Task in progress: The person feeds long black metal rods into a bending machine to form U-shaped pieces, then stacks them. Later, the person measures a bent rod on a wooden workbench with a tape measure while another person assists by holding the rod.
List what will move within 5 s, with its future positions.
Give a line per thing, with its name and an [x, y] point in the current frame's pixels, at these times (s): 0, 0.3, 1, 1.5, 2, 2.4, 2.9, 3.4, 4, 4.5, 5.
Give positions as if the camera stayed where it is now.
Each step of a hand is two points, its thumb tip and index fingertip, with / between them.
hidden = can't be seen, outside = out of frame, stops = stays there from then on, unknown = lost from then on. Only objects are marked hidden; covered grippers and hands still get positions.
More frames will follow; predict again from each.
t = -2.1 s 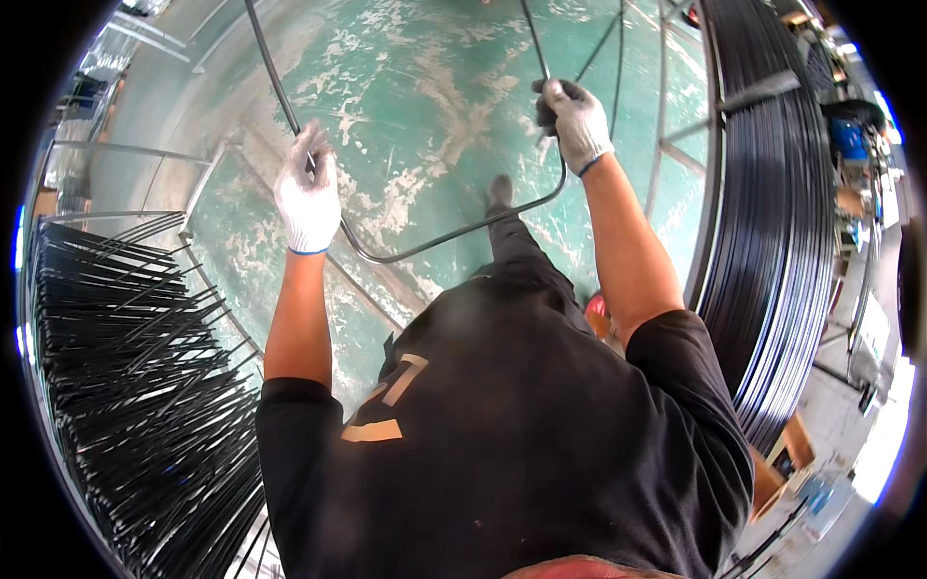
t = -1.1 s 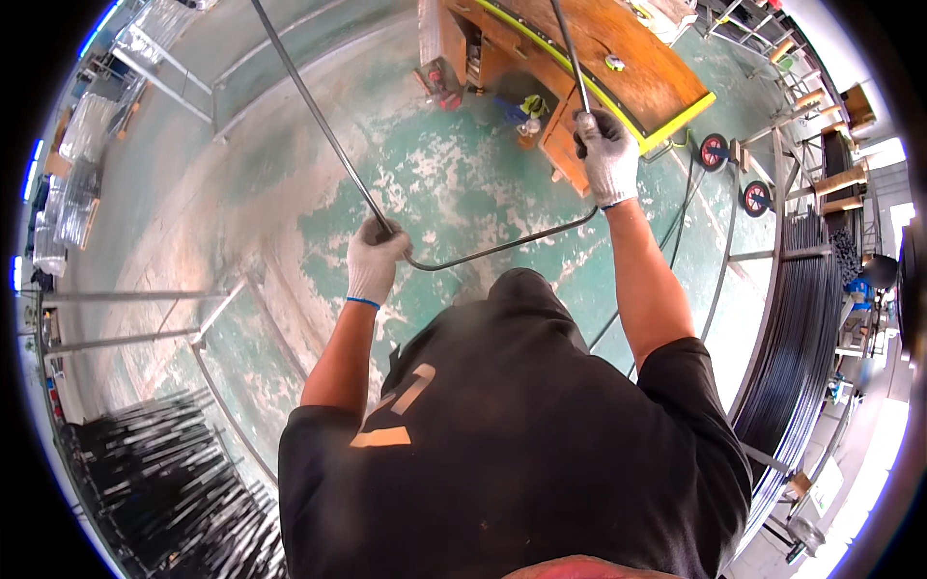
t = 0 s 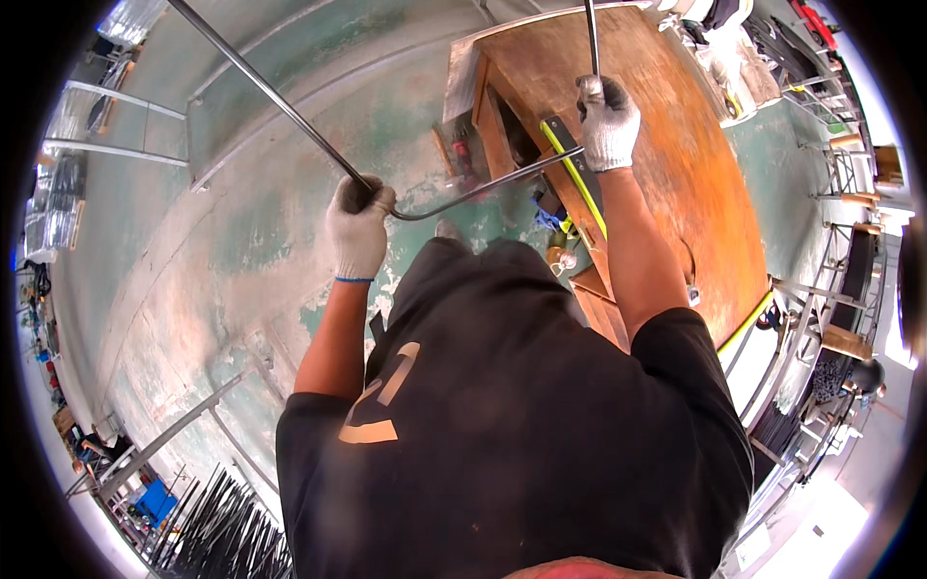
U-shaped black metal rod: [492, 184] [474, 116] [475, 5] [494, 32] [534, 89] [512, 21] [496, 24] [505, 33] [507, 35] [503, 34] [549, 74]
left hand: [387, 191]/[379, 185] [374, 135]/[367, 131] [395, 9]/[389, 8] [414, 44]/[409, 42] [449, 95]/[444, 94] [428, 17]/[426, 18] [425, 29]/[422, 29] [431, 35]/[427, 36] [428, 34]/[423, 36] [428, 34]/[423, 36] [457, 70]/[452, 69]
right hand: [587, 77]/[578, 82] [553, 33]/[551, 38] outside outside [564, 47]/[566, 47] outside outside outside/[534, 1] [535, 1]/outside outside [579, 27]/[580, 32]

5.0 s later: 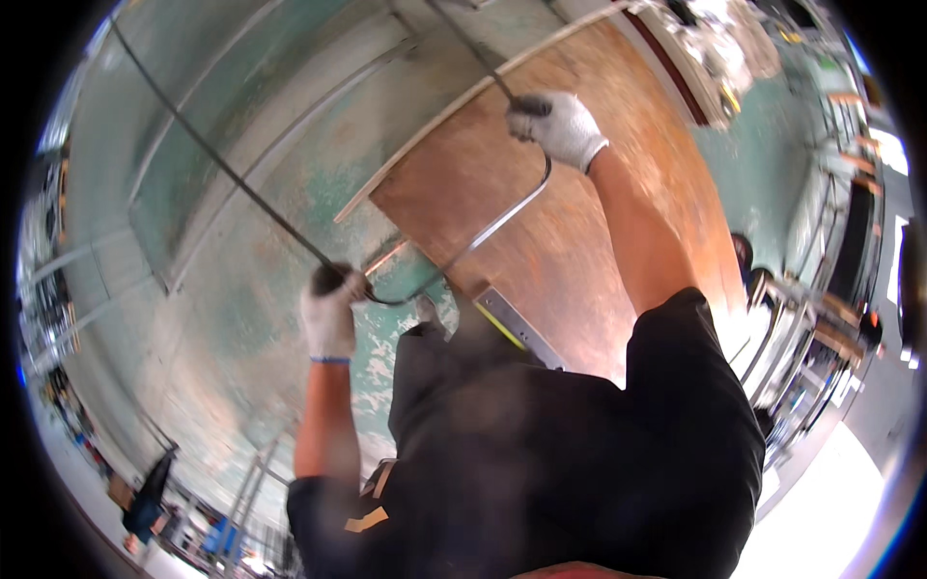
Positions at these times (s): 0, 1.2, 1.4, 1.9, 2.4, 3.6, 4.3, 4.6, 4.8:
U-shaped black metal rod: [471, 245] [642, 417] [647, 418] [670, 387] [698, 384] stops
green and silver tape measure: hidden [653, 390] [653, 390] [653, 390] [653, 385] [456, 457] [349, 347] [348, 329] [350, 325]
left hand: [355, 275]/[349, 268] [600, 419]/[597, 413] [606, 426]/[603, 422] [544, 452]/[540, 449] [581, 467]/[575, 460] [462, 428]/[454, 417] [362, 337]/[354, 335] [364, 322]/[354, 320] [365, 318]/[356, 318]
right hand: [510, 118]/[513, 118] [692, 387]/[698, 377] [683, 391]/[694, 386] [696, 365]/[708, 357] [641, 386]/[650, 369] [569, 398]/[572, 384] [579, 185]/[627, 156] unknown

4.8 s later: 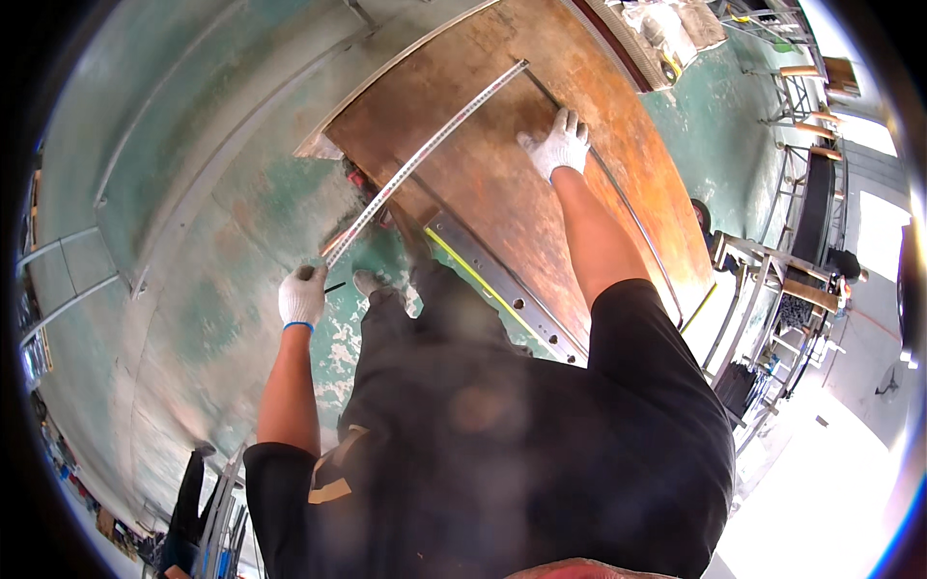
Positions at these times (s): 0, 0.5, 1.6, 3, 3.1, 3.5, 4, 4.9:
green and silver tape measure: [309, 274] [306, 270] [308, 258] [301, 269] [301, 268] [321, 281] [333, 295] [415, 381]
left hand: [323, 267]/[315, 271] [321, 261]/[311, 267] [322, 249]/[312, 254] [315, 260]/[303, 264] [315, 261]/[303, 265] [334, 271]/[327, 276] [348, 284]/[344, 287] [424, 362]/[424, 366]
right hand: [522, 136]/[569, 107] [524, 135]/[569, 108] [521, 136]/[568, 108] [522, 135]/[567, 108] [522, 135]/[567, 109] [522, 135]/[567, 110] [538, 297]/[562, 281] outside

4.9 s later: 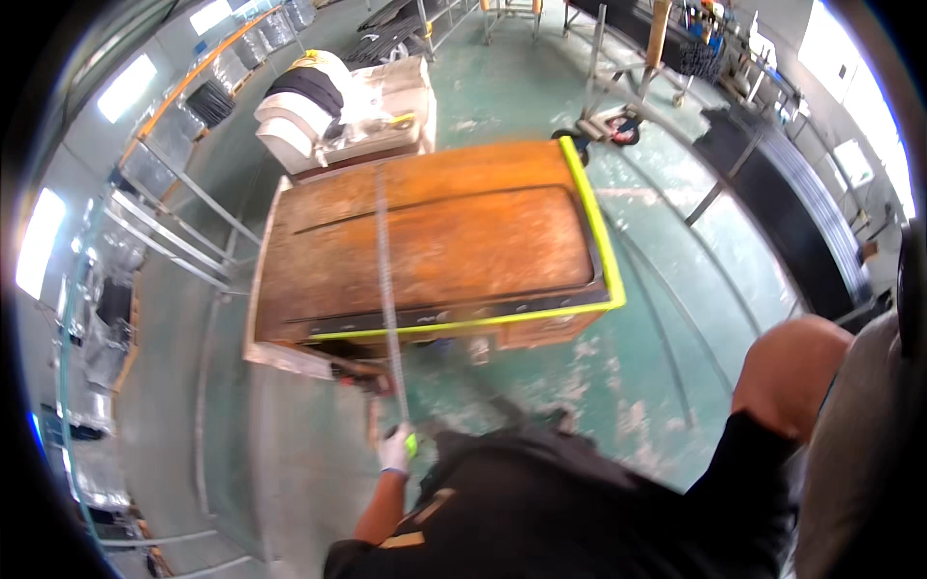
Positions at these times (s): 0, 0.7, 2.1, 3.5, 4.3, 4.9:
U-shaped black metal rod: [585, 236] [585, 236] [591, 238] [575, 198] [580, 236] [585, 247]
green and silver tape measure: [407, 444] [516, 374] [637, 351] [643, 336] stops
left hand: [406, 427]/[413, 431] [501, 356]/[508, 363] [615, 358]/[622, 353] [624, 347]/[629, 341] stops
right hand: [863, 242]/[887, 228] [831, 151]/[840, 140] [603, 249]/[594, 243] [561, 171]/[558, 175] [602, 258]/[586, 256] [600, 268]/[595, 268]

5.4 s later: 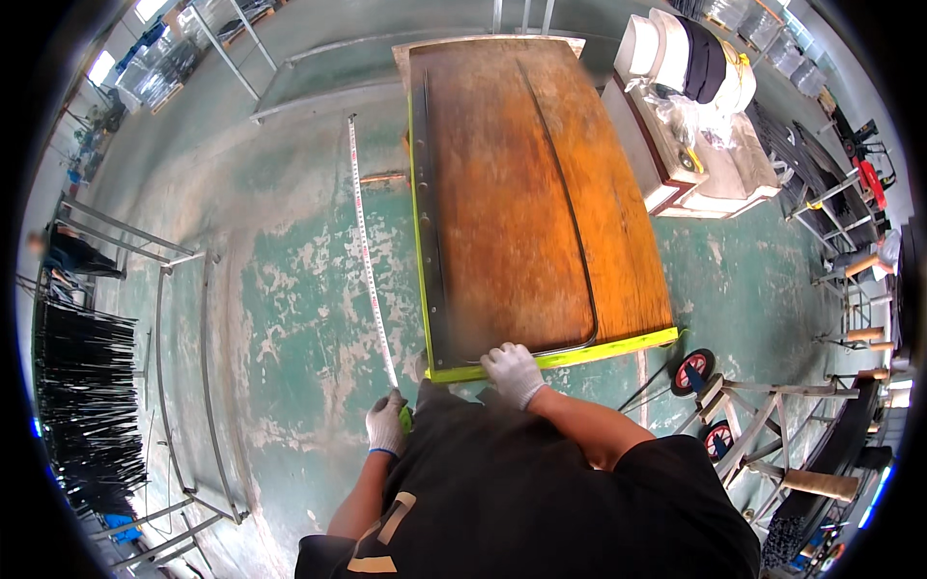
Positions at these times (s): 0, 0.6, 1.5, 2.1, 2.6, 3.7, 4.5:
U-shaped black metal rod: [517, 356] [536, 350] [547, 357] [542, 353] [541, 355] [587, 323] [527, 352]
green and silver tape measure: [403, 418] [393, 411] hidden hidden hidden [389, 398] [388, 404]
left hand: [393, 389]/[404, 400] [404, 397]/[399, 397] [410, 354]/[404, 342] [412, 348]/[407, 342] [403, 352]/[402, 353] [385, 366]/[391, 380] [382, 374]/[389, 386]
right hand: [491, 372]/[490, 364] [486, 373]/[487, 369] [488, 371]/[492, 361] [490, 373]/[494, 359] [493, 360]/[495, 355] [606, 303]/[597, 303] [502, 362]/[511, 351]

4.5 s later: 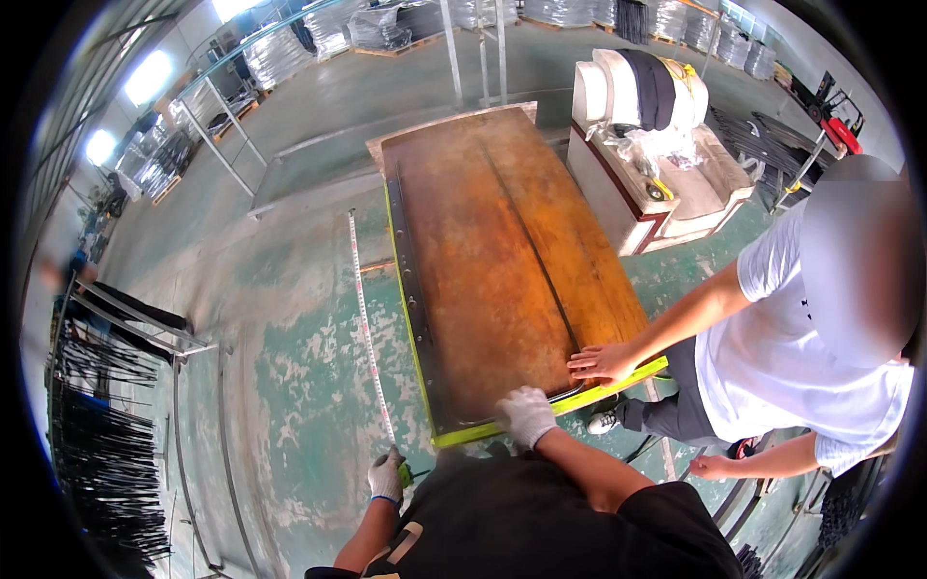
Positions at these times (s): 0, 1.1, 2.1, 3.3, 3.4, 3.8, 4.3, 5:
green and silver tape measure: [401, 472] [396, 493] [313, 434] [326, 291] [328, 285] [349, 255] [352, 257] [345, 263]
left hand: [392, 445]/[401, 456] [383, 468]/[393, 479] [324, 427]/[326, 433] [340, 272]/[338, 285] [343, 266]/[342, 278] [368, 241]/[361, 251] [370, 241]/[363, 253] [365, 250]/[358, 260]
right hand: [500, 421]/[508, 410] [454, 245]/[469, 210] [320, 404]/[334, 405] [402, 320]/[429, 321] [400, 321]/[427, 324] [390, 339]/[412, 352] [399, 338]/[419, 351] [409, 330]/[417, 341]

